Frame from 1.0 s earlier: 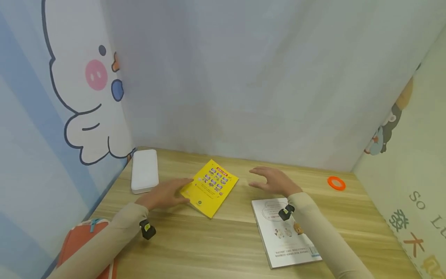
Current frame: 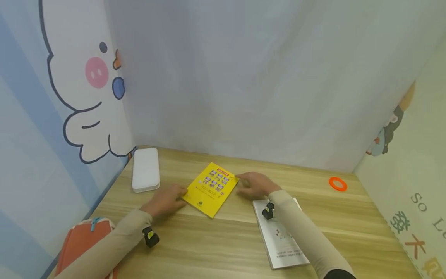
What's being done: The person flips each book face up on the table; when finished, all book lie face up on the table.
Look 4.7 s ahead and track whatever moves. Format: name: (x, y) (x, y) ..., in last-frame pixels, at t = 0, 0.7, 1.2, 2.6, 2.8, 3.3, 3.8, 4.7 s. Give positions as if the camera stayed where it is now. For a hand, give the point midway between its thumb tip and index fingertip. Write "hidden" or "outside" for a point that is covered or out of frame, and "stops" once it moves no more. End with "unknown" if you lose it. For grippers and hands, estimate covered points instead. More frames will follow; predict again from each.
right hand: (233, 181) (231, 180) (231, 179) (229, 177) stops

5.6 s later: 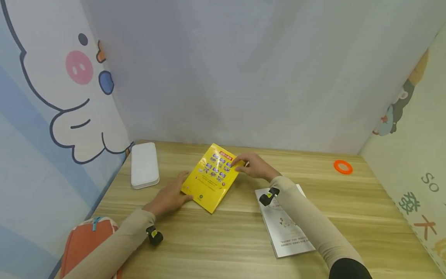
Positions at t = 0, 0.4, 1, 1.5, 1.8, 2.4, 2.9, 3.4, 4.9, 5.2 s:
right hand: (230, 167) (231, 167) (231, 166) (231, 166) (231, 166) (231, 166) (231, 166) (231, 165) (232, 156) (232, 155)

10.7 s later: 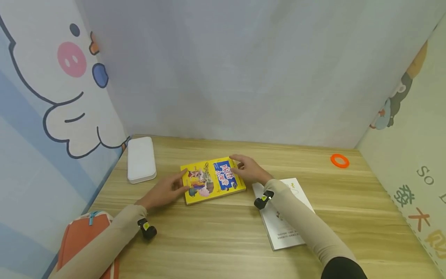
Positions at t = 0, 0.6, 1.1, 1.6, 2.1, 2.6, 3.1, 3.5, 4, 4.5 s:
yellow book: (213, 180) (211, 182) (212, 182) (209, 182) (209, 183) (211, 184) (211, 184) (211, 184) (209, 185) (198, 184)
left hand: (188, 177) (189, 178) (188, 174) (188, 177) (189, 188) (192, 199) (192, 200) (191, 201) (188, 201) (177, 201)
right hand: (227, 163) (228, 178) (233, 190) (234, 183) (233, 171) (229, 165) (229, 163) (229, 164) (227, 164) (218, 165)

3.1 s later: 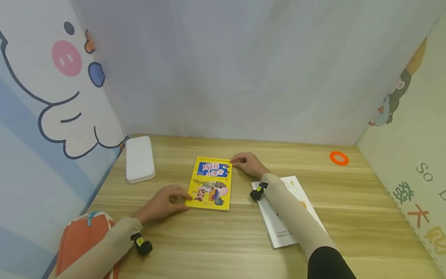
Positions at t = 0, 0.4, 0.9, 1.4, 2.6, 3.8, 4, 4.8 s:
yellow book: (210, 183) (210, 183) (208, 184) (197, 183) (190, 184) stops
left hand: (191, 200) (190, 200) (187, 200) (176, 200) (169, 203) (215, 180) (230, 177) (254, 185)
right hand: (228, 162) (228, 163) (226, 163) (217, 163) (211, 164) (300, 199) (310, 210) (311, 227)

